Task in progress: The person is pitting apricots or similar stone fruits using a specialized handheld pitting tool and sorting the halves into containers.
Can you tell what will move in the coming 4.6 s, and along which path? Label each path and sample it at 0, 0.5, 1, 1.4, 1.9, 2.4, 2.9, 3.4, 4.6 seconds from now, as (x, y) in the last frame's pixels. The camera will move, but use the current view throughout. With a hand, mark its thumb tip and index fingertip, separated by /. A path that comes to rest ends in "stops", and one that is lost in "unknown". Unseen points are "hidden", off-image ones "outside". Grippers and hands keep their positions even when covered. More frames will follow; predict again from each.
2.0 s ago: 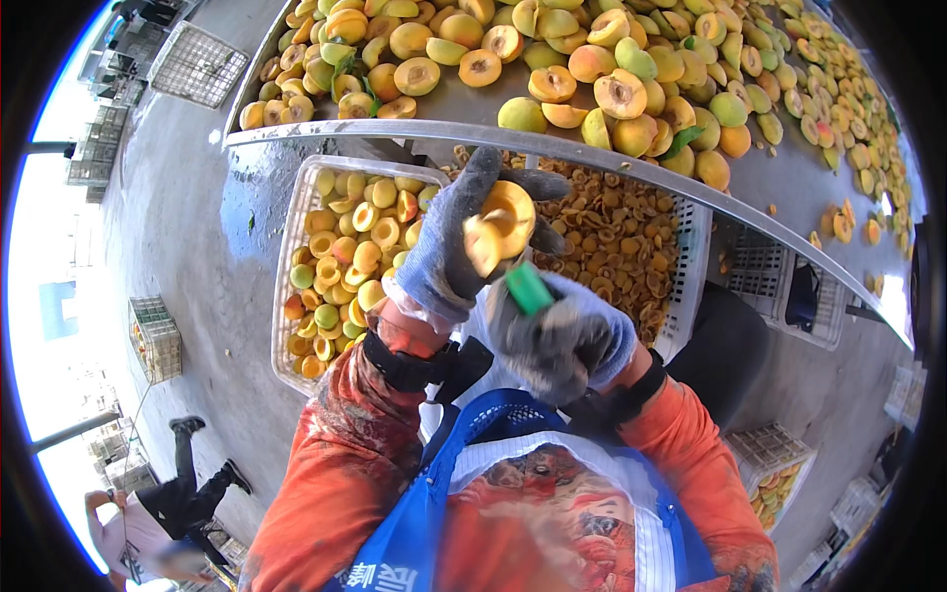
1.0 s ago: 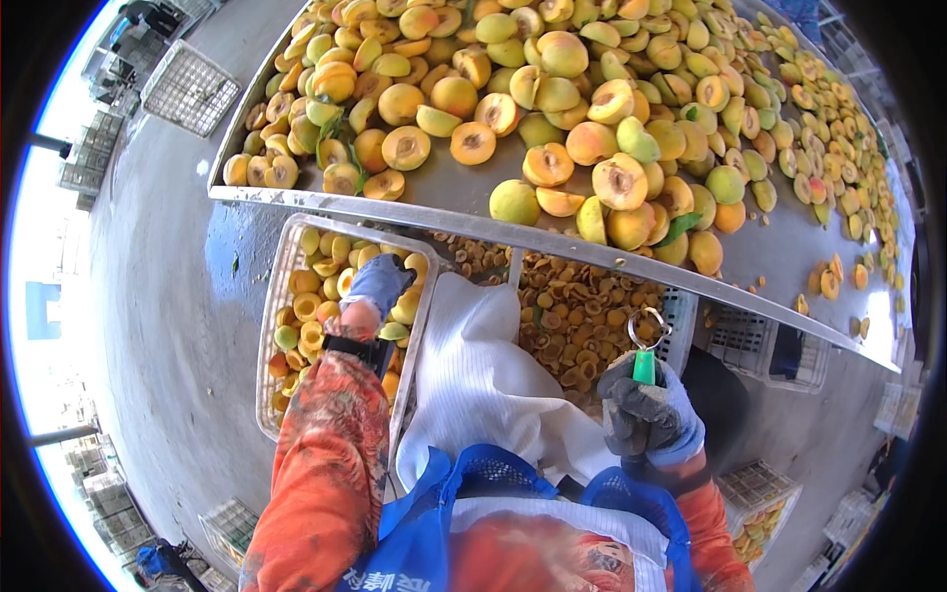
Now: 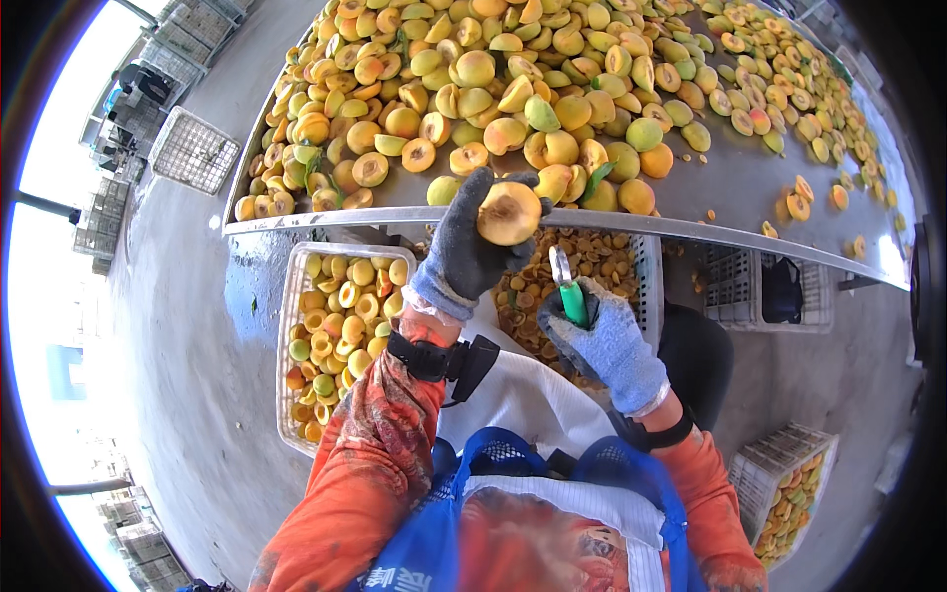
green-handled pitting tool: (568, 289) (544, 314) (541, 345) (524, 345) (526, 349) (524, 351) (595, 288) (591, 307) (505, 294)
yellow peach half: (507, 213) (520, 298) (524, 327) (514, 315) (517, 321) (526, 320) (385, 275) hidden hidden
yellow peach half: (370, 169) (370, 169) (370, 169) (370, 169) (370, 169) (370, 169) (370, 169) (370, 169) (414, 229)
peach pit with flesh: (506, 210) (518, 299) (522, 329) (520, 328) (516, 325) (520, 325) (512, 308) hidden hidden
left hand: (482, 176)/(526, 184) (505, 269)/(511, 246) (517, 284)/(534, 279) (503, 282)/(527, 267) (538, 285)/(540, 286) (541, 288)/(538, 294) (379, 243)/(409, 252) (322, 279)/(312, 273) (411, 214)/(425, 201)
right hand: (547, 320)/(557, 300) (525, 337)/(548, 317) (521, 365)/(536, 352) (497, 382)/(503, 379) (510, 396)/(508, 390) (515, 397)/(509, 391) (598, 323)/(582, 323) (577, 317)/(581, 331) (494, 326)/(510, 304)

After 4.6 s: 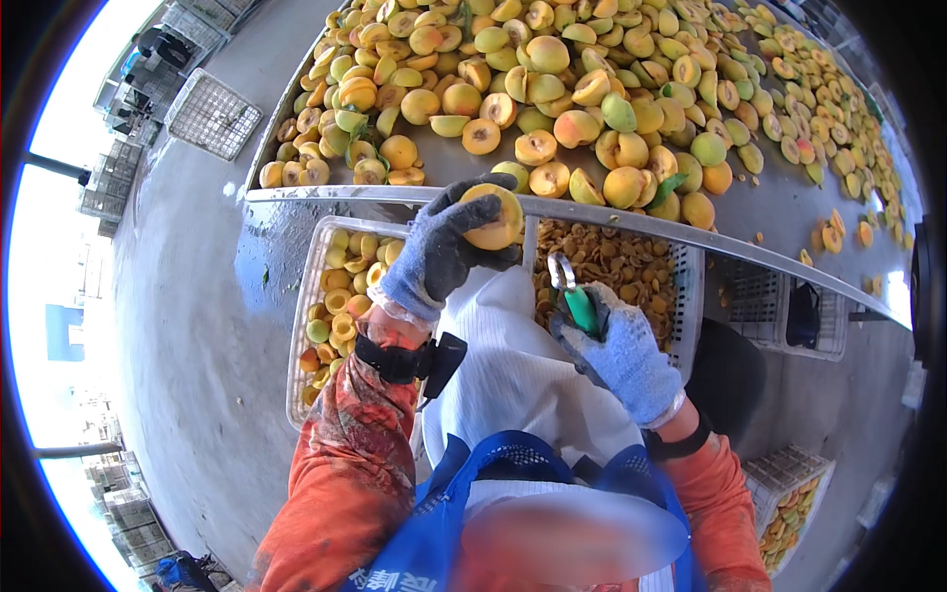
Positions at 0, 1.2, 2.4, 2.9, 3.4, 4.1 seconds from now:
green-handled pitting tool: (574, 296) (563, 355) (661, 307) (633, 311) (632, 315) (597, 316)
yellow peach half: (491, 216) (555, 334) hidden hidden hidden hidden
orange-yellow peach half: (481, 136) (481, 136) (481, 136) (481, 136) (481, 136) (518, 236)
left hand: (489, 199)/(499, 187) (562, 281)/(567, 288) (339, 242)/(337, 241) (354, 244)/(344, 242) (403, 170)/(399, 160) (501, 199)/(537, 213)
right hand: (561, 330)/(575, 306) (547, 399)/(542, 393) (653, 332)/(654, 329) (627, 334)/(625, 329) (625, 343)/(618, 347) (584, 349)/(595, 333)

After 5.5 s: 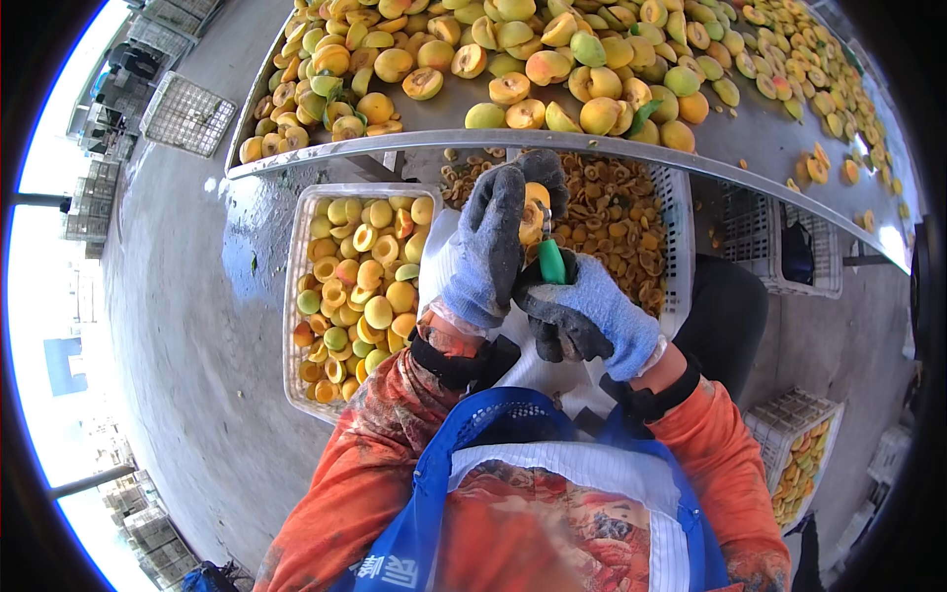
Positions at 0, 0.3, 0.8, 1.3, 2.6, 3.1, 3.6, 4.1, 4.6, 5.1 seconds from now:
green-handled pitting tool: (549, 249) (552, 247) (567, 250) (592, 252) (545, 296) (569, 282) (669, 226) (643, 245) (648, 270) (570, 226)
orange-yellow peach half: (533, 213) (538, 211) (561, 214) (509, 199) (536, 265) (554, 258) hidden hidden hidden hidden
green-yellow peach half: (485, 118) (485, 118) (485, 118) (485, 118) (485, 118) (485, 118) (485, 118) (485, 118) (501, 137) (526, 170)
left hand: (521, 183)/(538, 170) (508, 166)/(549, 172) (554, 172)/(564, 176) (472, 175)/(512, 164) (550, 206)/(573, 250) (567, 186)/(594, 243) (352, 202)/(359, 199) (434, 115)/(427, 100) (480, 118)/(465, 91) (537, 175)/(534, 118)
right hand: (523, 298)/(521, 291) (534, 280)/(551, 252) (548, 278)/(559, 261) (573, 280)/(579, 268) (528, 341)/(522, 325) (565, 330)/(549, 322) (674, 273)/(654, 253) (641, 279)/(631, 274) (648, 301)/(630, 304) (556, 259)/(575, 239)

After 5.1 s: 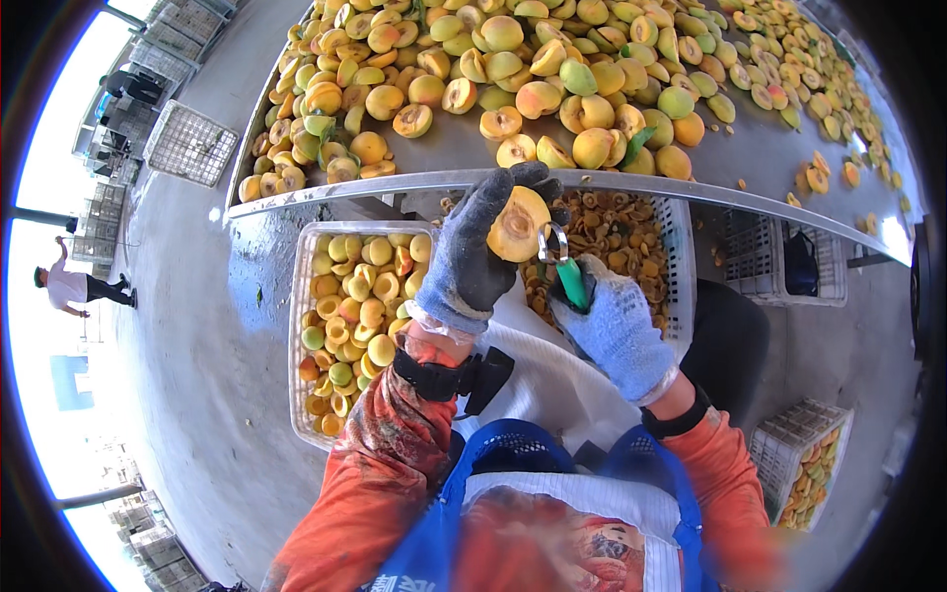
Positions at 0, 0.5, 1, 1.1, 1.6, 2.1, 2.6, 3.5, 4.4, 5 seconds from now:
green-handled pitting tool: (567, 269) (546, 289) (567, 302) (559, 298) (549, 321) (570, 333) (675, 304) (643, 294) (560, 274) (538, 329)
green-yellow peach half: (516, 223) (522, 261) (548, 276) (541, 277) (546, 292) (558, 310) (536, 257) hidden hidden hidden
yellow peach half: (413, 120) (413, 120) (413, 120) (413, 120) (413, 120) (413, 120) (413, 120) (413, 120) (508, 259) (520, 304)
peach pit with flesh: (516, 222) (529, 257) (551, 274) (540, 274) (550, 292) (559, 309) (665, 253) (624, 270) hidden hidden
left hand: (529, 224)/(524, 166) (488, 221)/(524, 188) (525, 247)/(546, 214) (531, 235)/(554, 216) (553, 235)/(570, 258) (591, 273)/(595, 292) (515, 202)/(561, 209) (335, 231)/(337, 229) (481, 210)/(527, 205) (506, 253)/(543, 262)
right hand: (553, 304)/(572, 281) (519, 318)/(536, 298) (543, 337)/(549, 315) (552, 327)/(558, 303) (531, 363)/(532, 368) (568, 377)/(555, 375) (687, 361)/(643, 334) (635, 327)/(629, 327) (551, 306)/(570, 282) (522, 361)/(533, 340)

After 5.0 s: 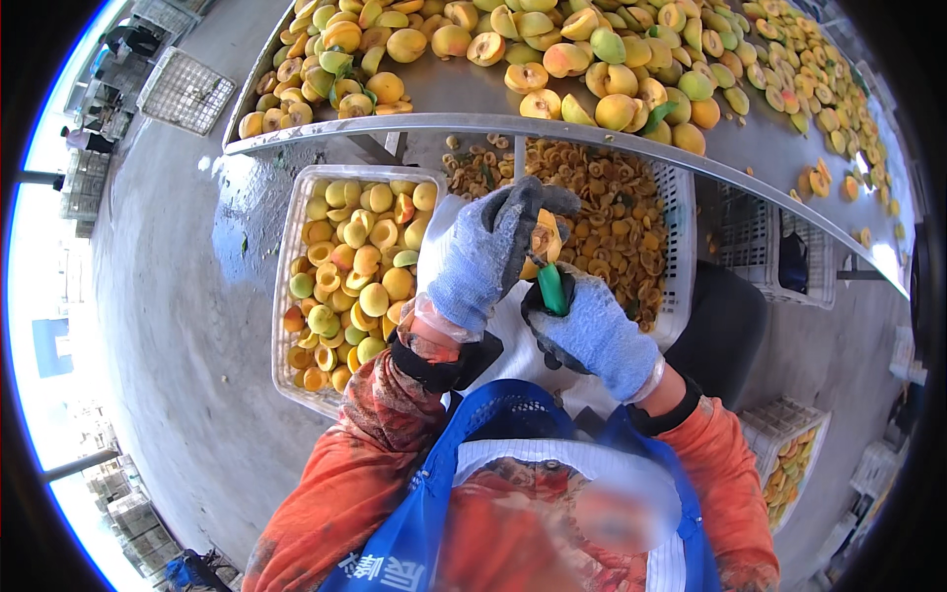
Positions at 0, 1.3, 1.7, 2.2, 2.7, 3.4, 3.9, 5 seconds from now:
green-handled pitting tool: (549, 275) (516, 228) (491, 203) (655, 216) (673, 224) (621, 183) (595, 243) (593, 262)
yellow peach half: (542, 241) (499, 199) (344, 225) hidden hidden hidden hidden hidden
yellow peach half: (485, 49) (485, 49) (485, 49) (485, 49) (483, 53) (587, 189) (579, 212) (576, 237)
left hand: (534, 187)/(565, 204) (498, 135)/(536, 176) (332, 196)/(350, 200) (328, 237)/(322, 238) (482, 64)/(467, 32) (591, 161)/(588, 153) (574, 188)/(574, 159) (569, 218)/(579, 198)
right hand: (531, 308)/(543, 287) (535, 271)/(509, 264) (516, 240)/(489, 246) (653, 252)/(631, 240) (675, 263)/(652, 267) (586, 207)/(603, 180) (578, 269)/(594, 253) (579, 311)/(569, 308)

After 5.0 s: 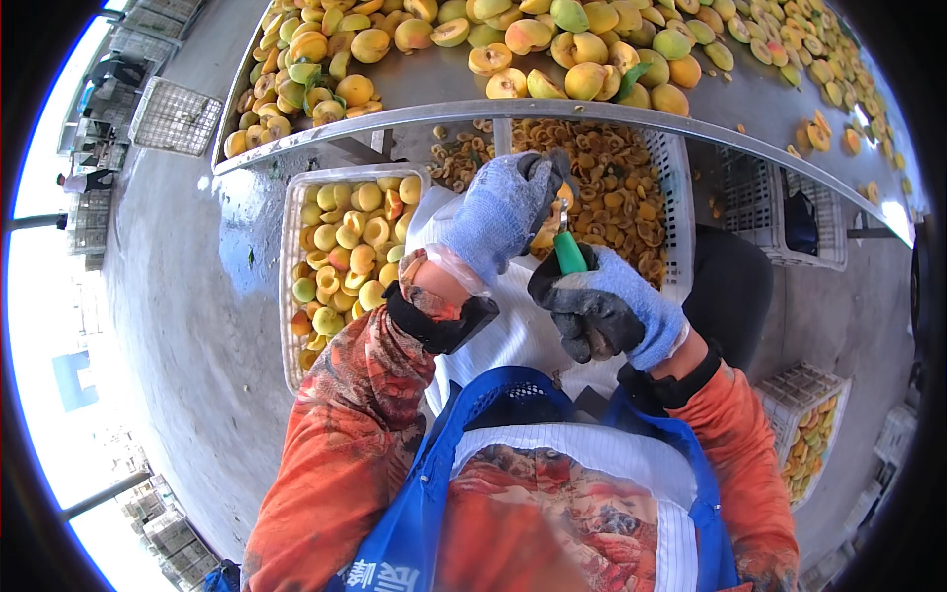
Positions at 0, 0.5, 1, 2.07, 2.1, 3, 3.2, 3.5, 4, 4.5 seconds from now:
green-handled pitting tool: (565, 240) (585, 243) (649, 198) (646, 234) (646, 235) (552, 234) (549, 241) (551, 241) (583, 248) (650, 167)
yellow peach half: (555, 215) (581, 211) hidden hidden hidden hidden hidden hidden hidden hidden
orange-yellow peach half: (490, 59) (490, 59) (490, 59) hidden hidden (540, 189) (545, 194) (548, 200) (573, 216) (378, 184)
left hand: (544, 196)/(553, 174) (586, 156)/(601, 181) (333, 192)/(334, 198) (500, 75)/(480, 53) (503, 76)/(483, 54) (528, 174)/(526, 142) (536, 167)/(531, 158) (546, 181)/(559, 151) (594, 160)/(610, 185) (375, 161)/(398, 154)
right hand: (552, 292)/(546, 290) (604, 291)/(577, 291) (655, 238)/(632, 222) (637, 268)/(622, 273) (638, 272)/(624, 276) (534, 259)/(549, 242) (524, 271)/(529, 256) (522, 288)/(525, 283) (580, 303)/(561, 300) (665, 209)/(630, 185)

